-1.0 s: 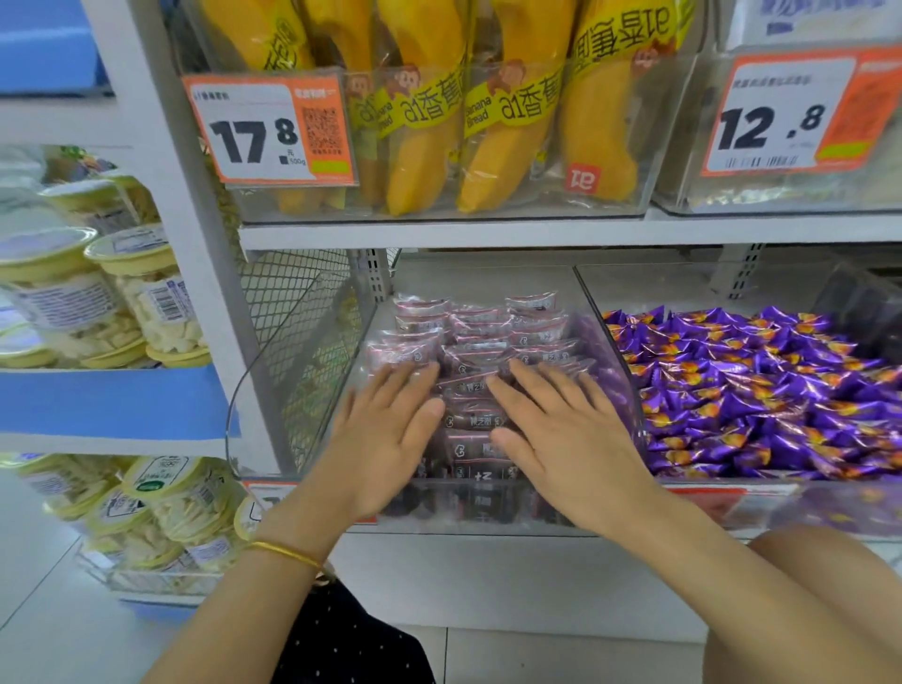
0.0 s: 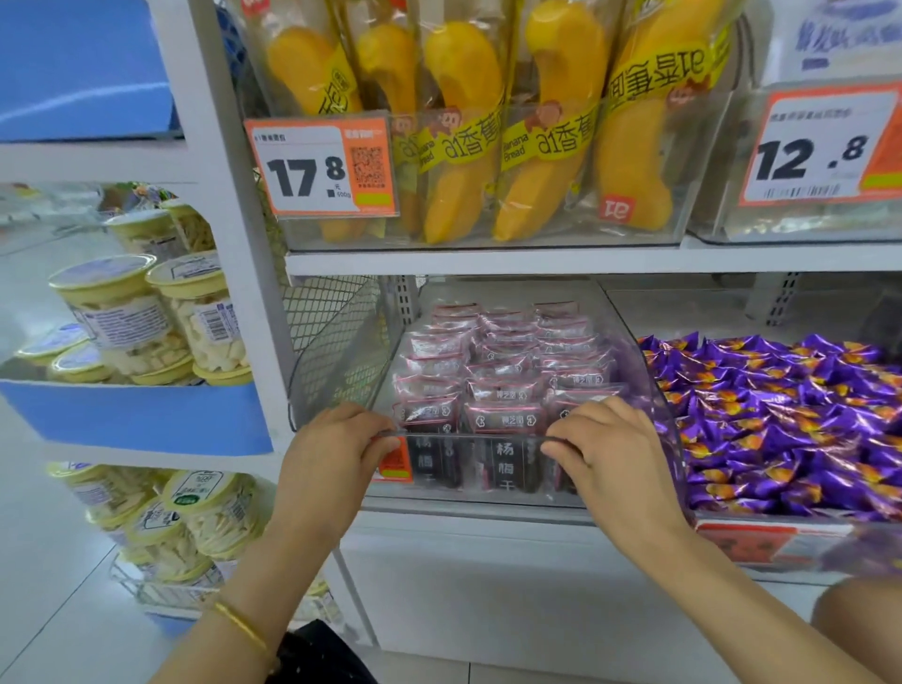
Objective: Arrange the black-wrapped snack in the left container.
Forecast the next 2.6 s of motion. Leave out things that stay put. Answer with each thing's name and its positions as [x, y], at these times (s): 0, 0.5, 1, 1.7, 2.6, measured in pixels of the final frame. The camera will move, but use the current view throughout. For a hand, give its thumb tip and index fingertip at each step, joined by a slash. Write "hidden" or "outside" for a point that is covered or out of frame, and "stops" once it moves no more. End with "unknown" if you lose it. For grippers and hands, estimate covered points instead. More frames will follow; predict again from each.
clear bin of black-wrapped snacks: [486, 391] [487, 398] [460, 397] stops
clear bin of purple-wrapped candies: [789, 423] [789, 423] [789, 423] [819, 416] [797, 404]
left hand: [395, 443]/[394, 436] [394, 458]/[395, 452] [744, 488]/[705, 454] [767, 445]/[740, 449] [766, 376]/[734, 340]
right hand: [548, 455]/[553, 451] [553, 485]/[560, 472] [869, 511]/[876, 513] [878, 477]/[883, 470] outside/[894, 368]

